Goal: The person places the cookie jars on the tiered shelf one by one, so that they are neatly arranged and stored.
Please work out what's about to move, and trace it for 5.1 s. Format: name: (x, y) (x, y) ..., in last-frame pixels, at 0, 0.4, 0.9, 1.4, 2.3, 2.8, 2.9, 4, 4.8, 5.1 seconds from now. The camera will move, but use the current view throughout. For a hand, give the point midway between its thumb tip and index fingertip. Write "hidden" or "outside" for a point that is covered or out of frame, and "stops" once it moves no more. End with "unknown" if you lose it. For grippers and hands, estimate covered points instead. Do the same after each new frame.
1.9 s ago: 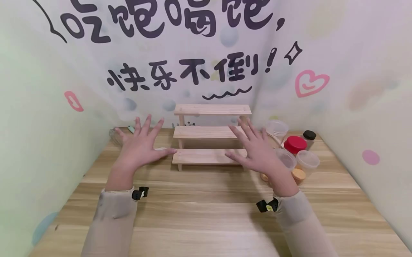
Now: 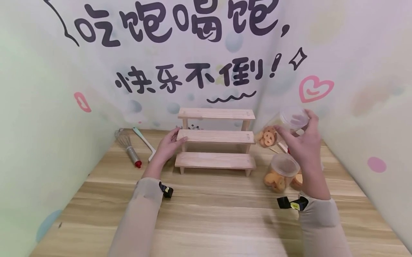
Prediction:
tall clear jar of smiley cookies: (282, 128) (278, 124) (253, 108) (221, 95) (211, 91) (205, 90) stops
right hand: (288, 118) (287, 117) (263, 100) (226, 84) (208, 104) (202, 109) (202, 109) (206, 117) (254, 149) (267, 162)

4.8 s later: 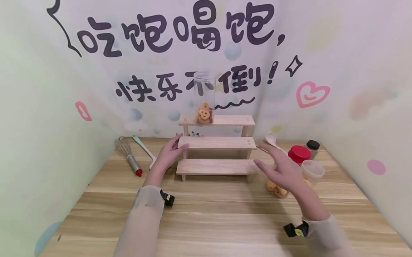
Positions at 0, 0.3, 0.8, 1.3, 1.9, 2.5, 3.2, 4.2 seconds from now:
wide clear jar of heart-shaped cookies: (279, 183) (279, 183) (281, 176) (274, 172) (273, 169) (275, 162) (269, 160) (262, 159)
right hand: (255, 154) (268, 167) (273, 170) (274, 168) (269, 173) (265, 174) (264, 168) (265, 164)

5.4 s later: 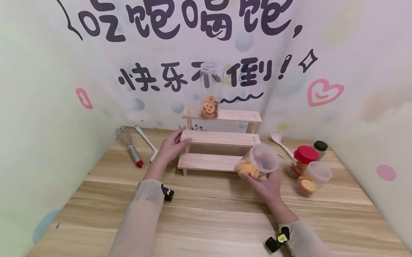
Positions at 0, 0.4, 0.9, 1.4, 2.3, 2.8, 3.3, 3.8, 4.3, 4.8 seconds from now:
wide clear jar of heart-shaped cookies: (257, 163) (256, 157) (261, 109) (251, 114) (244, 112) (244, 111) (245, 109) (244, 107) (244, 107) (241, 105)
right hand: (252, 165) (250, 159) (253, 113) (246, 115) (245, 114) (247, 113) (248, 113) (247, 114) (245, 114) (243, 116)

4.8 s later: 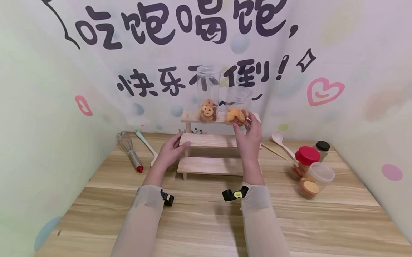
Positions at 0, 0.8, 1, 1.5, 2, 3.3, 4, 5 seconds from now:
small clear jar of round crackers: (316, 180) (316, 180) (316, 180) (316, 180) (316, 180) (314, 178) (314, 178) (293, 180)
right hand: (241, 118) (239, 119) (239, 117) (234, 112) (261, 134) (312, 169) (311, 168) (286, 184)

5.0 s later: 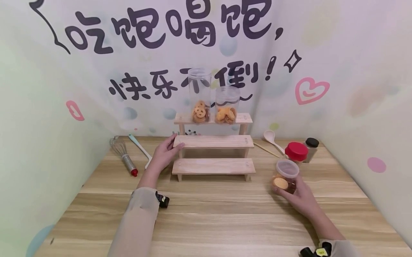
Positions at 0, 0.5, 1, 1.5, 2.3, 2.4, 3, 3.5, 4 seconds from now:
small clear jar of round crackers: (284, 176) (280, 177) (267, 178) (223, 180) (206, 160) (202, 152) (209, 134) stops
right hand: (278, 181) (274, 181) (259, 183) (218, 186) (201, 163) (198, 157) (203, 140) stops

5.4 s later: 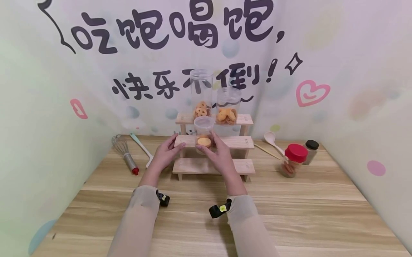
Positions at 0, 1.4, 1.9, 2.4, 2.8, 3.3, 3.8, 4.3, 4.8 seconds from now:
red-lidded cookie jar: (293, 160) (293, 160) (293, 160) (293, 160) (293, 160) (293, 160) (293, 160) (286, 160) (280, 159)
right hand: (202, 137) (204, 137) (204, 139) (205, 137) (207, 131) (244, 130) (285, 142) (284, 155) (274, 162)

